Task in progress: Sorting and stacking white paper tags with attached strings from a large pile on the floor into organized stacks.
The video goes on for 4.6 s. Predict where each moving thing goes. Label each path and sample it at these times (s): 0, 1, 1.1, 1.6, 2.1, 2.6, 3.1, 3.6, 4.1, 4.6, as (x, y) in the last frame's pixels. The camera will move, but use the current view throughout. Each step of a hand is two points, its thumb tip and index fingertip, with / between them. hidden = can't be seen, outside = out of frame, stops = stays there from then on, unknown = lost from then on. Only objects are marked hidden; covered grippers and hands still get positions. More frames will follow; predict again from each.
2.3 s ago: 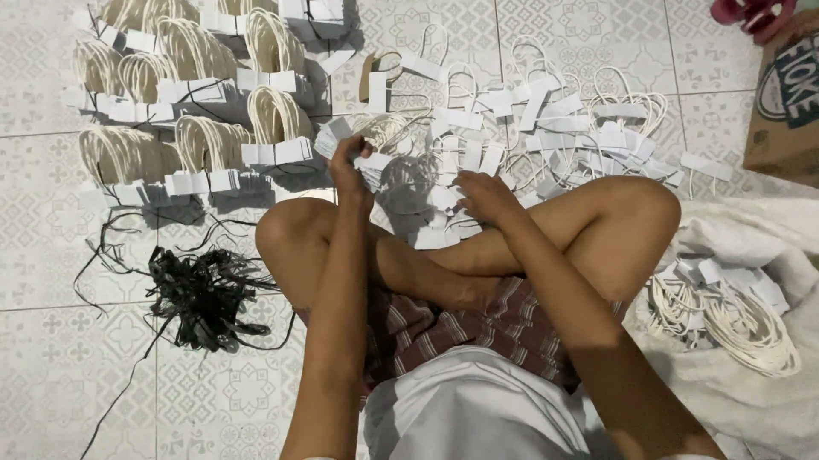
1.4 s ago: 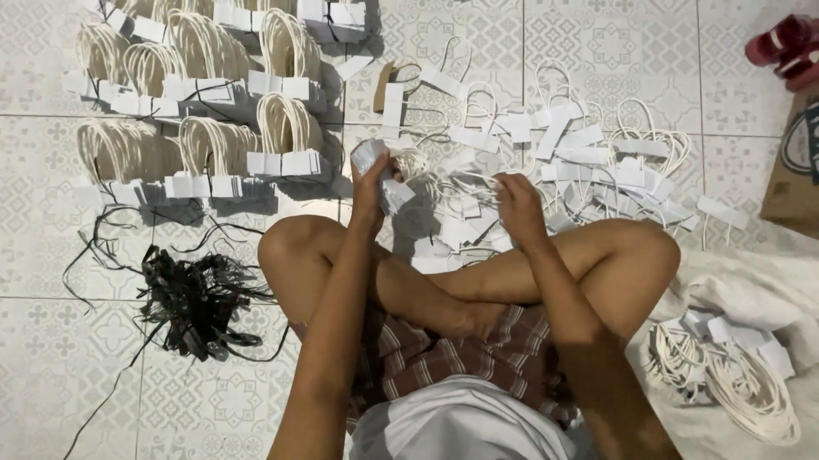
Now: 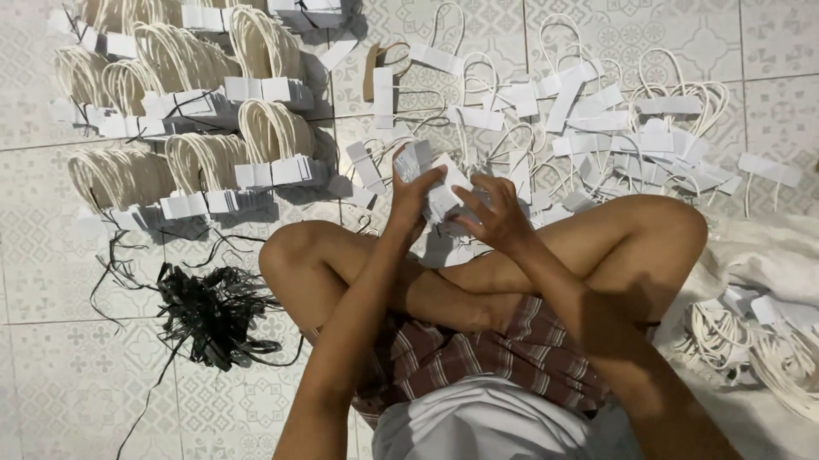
stack of white paper tags with string loops: (420, 172) (421, 172) (424, 172) (446, 181) (463, 207) (464, 208) (461, 203) (462, 203) (459, 202) (386, 155)
left hand: (446, 168)/(413, 145) (450, 171)/(421, 147) (451, 168)/(422, 146) (467, 179)/(446, 148) (484, 209)/(470, 154) (492, 214)/(476, 158) (486, 196)/(469, 153) (490, 209)/(474, 158) (482, 205)/(469, 157) (402, 171)/(376, 121)
right hand: (454, 215)/(454, 185) (464, 207)/(453, 200) (467, 200)/(457, 191) (455, 213)/(453, 201) (442, 249)/(451, 198) (445, 246)/(453, 197) (441, 252)/(469, 186) (441, 246)/(465, 188) (442, 254)/(456, 190) (483, 196)/(508, 158)

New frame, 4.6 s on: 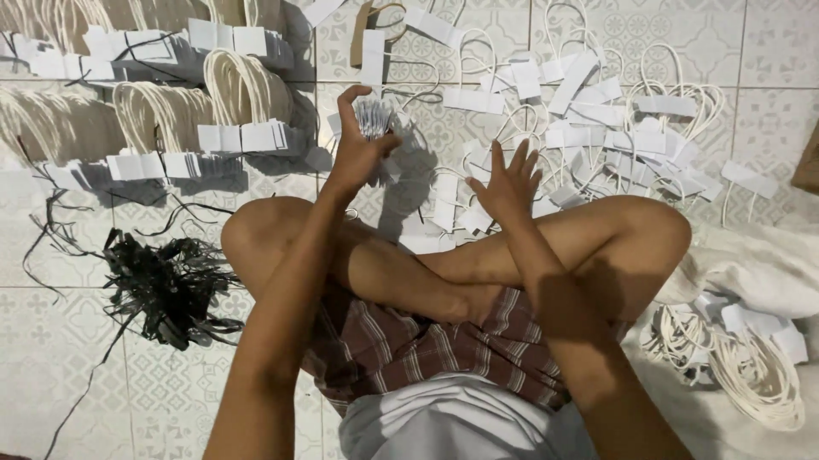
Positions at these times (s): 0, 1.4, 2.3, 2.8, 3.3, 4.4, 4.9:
stack of white paper tags with string loops: (375, 128) (433, 156) (445, 164) (412, 151) (442, 165) (453, 184) (285, 101)
white paper tag with string loop: (486, 164) (514, 141) (503, 169) (527, 155) (473, 170) hidden hidden
left hand: (391, 147)/(366, 89) (461, 155)/(436, 118) (472, 167)/(452, 119) (430, 141)/(402, 104) (466, 178)/(452, 132) (479, 202)/(463, 142) (263, 72)/(280, 77)
right hand: (470, 180)/(498, 143) (509, 148)/(517, 137) (487, 168)/(491, 159) (514, 155)/(523, 149) (459, 191)/(464, 180) (432, 233)/(473, 157) (457, 200)/(456, 172)

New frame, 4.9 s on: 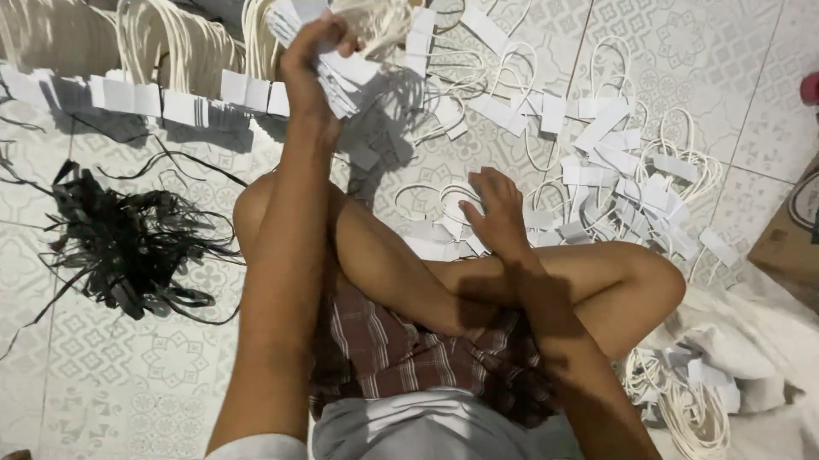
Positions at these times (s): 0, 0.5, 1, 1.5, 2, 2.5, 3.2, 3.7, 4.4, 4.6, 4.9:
stack of white paper tags with string loops: (335, 61) (356, 46) (343, 23) (354, 23) (356, 21) (365, 24) (364, 24) (364, 29) (375, 28) stops
white paper tag with string loop: (498, 114) (498, 114) (498, 114) (472, 113) (454, 89) (454, 113) (454, 146) (448, 124) (446, 140) (443, 144) (444, 126)
left hand: (321, 21)/(336, 32) (337, 5)/(353, 12) outside outside outside outside outside outside (383, 5)/outside (386, 11)/outside (392, 10)/outside
right hand: (464, 205)/(470, 177) (429, 160)/(420, 131) (448, 193)/(442, 194) (466, 122)/(464, 114) (460, 97)/(460, 79) (471, 109)/(468, 99) (487, 138)/(480, 127) (483, 106)/(470, 97) (475, 131)/(488, 129) (480, 134)/(501, 134) (475, 108)/(472, 88)

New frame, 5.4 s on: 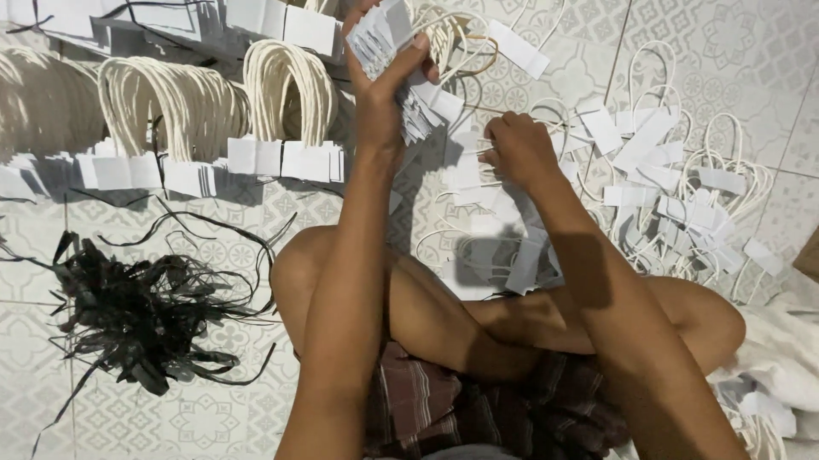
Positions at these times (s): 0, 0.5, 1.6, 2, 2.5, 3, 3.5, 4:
stack of white paper tags with string loops: (407, 70) (419, 95) (461, 215) (498, 238) (484, 246) (478, 255) (410, 154) (422, 166)
white paper tag with string loop: (463, 160) (520, 157) (519, 242) (509, 237) hidden hidden hidden hidden
white paper tag with string loop: (458, 135) (518, 152) (506, 229) hidden hidden hidden hidden hidden
white paper tag with string loop: (475, 194) (517, 169) (541, 253) hidden hidden hidden hidden hidden
left hand: (421, 48)/(380, 0) (448, 96)/(420, 33) (485, 193)/(484, 155) (523, 251)/(521, 174) (504, 243)/(502, 168) (504, 254)/(509, 173) (418, 151)/(372, 121) (433, 165)/(388, 121)
right hand: (484, 158)/(491, 137) (563, 163)/(568, 148) (550, 241)/(551, 237) (532, 224)/(534, 221) (465, 294)/(506, 206) (450, 298)/(499, 211) (517, 233)/(531, 205) (487, 248)/(487, 220)

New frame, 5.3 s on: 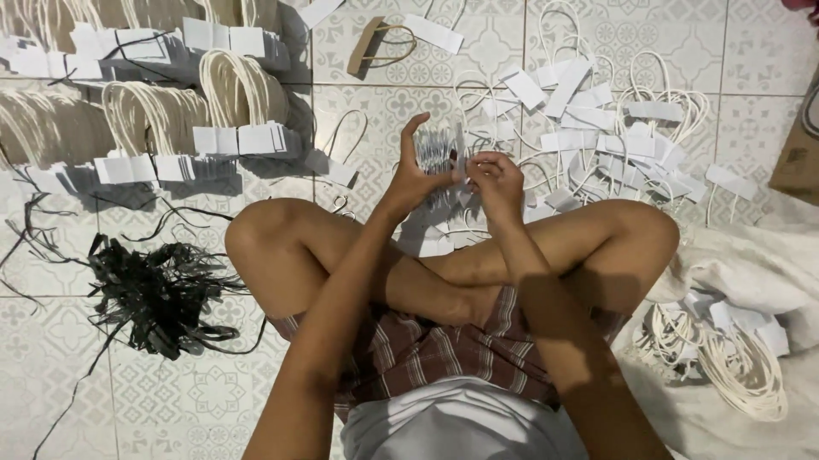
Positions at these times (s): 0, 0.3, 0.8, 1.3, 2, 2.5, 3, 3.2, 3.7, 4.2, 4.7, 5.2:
stack of white paper tags with string loops: (435, 160) (443, 165) (444, 183) (441, 193) (292, 122) (314, 123) (312, 114) (310, 114) (312, 113) (281, 102) (272, 103) (297, 112)
white paper tag with string loop: hidden hidden hidden hidden (425, 203) (415, 198) (427, 193) (442, 196) (411, 186) (410, 197) (359, 158) (351, 165)
left hand: (468, 174)/(429, 113) (472, 175)/(447, 118) (470, 185)/(453, 130) (458, 189)/(452, 140) (279, 112)/(267, 84) (314, 114)/(292, 82) (310, 107)/(291, 73) (309, 107)/(287, 70) (314, 110)/(289, 71) (273, 96)/(277, 69) (262, 93)/(272, 82) (294, 107)/(291, 81)
right hand: (469, 162)/(476, 159) (468, 173)/(465, 164) (431, 241)/(462, 143) (427, 243)/(451, 151) (441, 207)/(440, 189) (399, 189)/(400, 186) (426, 153)/(428, 153) (442, 151)/(440, 151) (381, 159)/(376, 154) (394, 175)/(394, 169) (371, 134)/(376, 140) (355, 105)/(357, 88)

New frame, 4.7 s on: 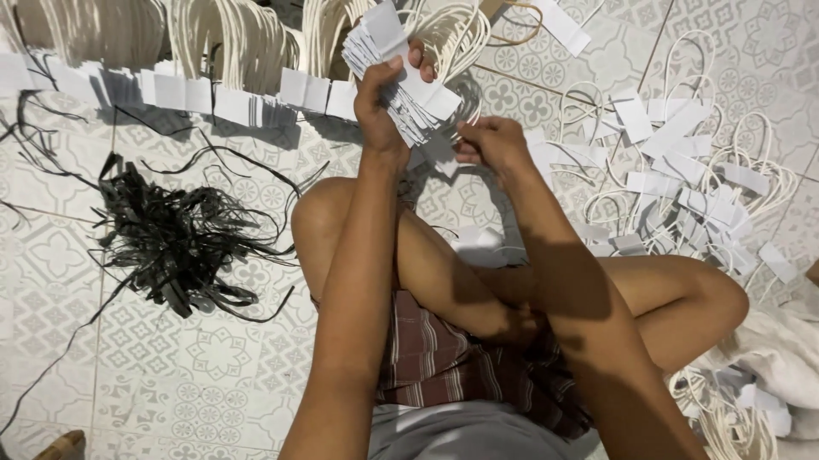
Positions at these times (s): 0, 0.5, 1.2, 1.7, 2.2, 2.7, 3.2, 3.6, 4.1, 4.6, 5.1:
stack of white paper tags with string loops: (402, 79) (409, 89) (464, 134) (520, 214) (512, 219) (510, 210) (522, 224) (519, 219) (515, 200) (522, 207) (529, 220)
white paper tag with string loop: (442, 151) (437, 160) (534, 217) (531, 233) (541, 228) (562, 219) (532, 227) hidden hidden hidden hidden
white paper tag with string loop: hidden (429, 167) (545, 217) (549, 235) (561, 247) (587, 240) (561, 248) hidden hidden hidden hidden
left hand: (395, 65)/(409, 53) (411, 85)/(411, 49) (475, 126)/(461, 68) (552, 216)/(533, 158) (521, 227)/(520, 176) (522, 218)/(516, 169) (551, 218)/(532, 171) (568, 244)/(550, 179) (539, 190)/(513, 148) (539, 189)/(517, 155) (560, 223)/(542, 164)
right hand: (461, 127)/(464, 135) (464, 93)/(467, 72) (556, 201)/(549, 198) (551, 210)/(546, 206) (561, 201)/(552, 199) (564, 195)/(559, 194) (551, 205)/(545, 201) (532, 208)/(538, 198) (503, 244)/(531, 213) (506, 271)/(551, 207) (487, 278)/(565, 201)

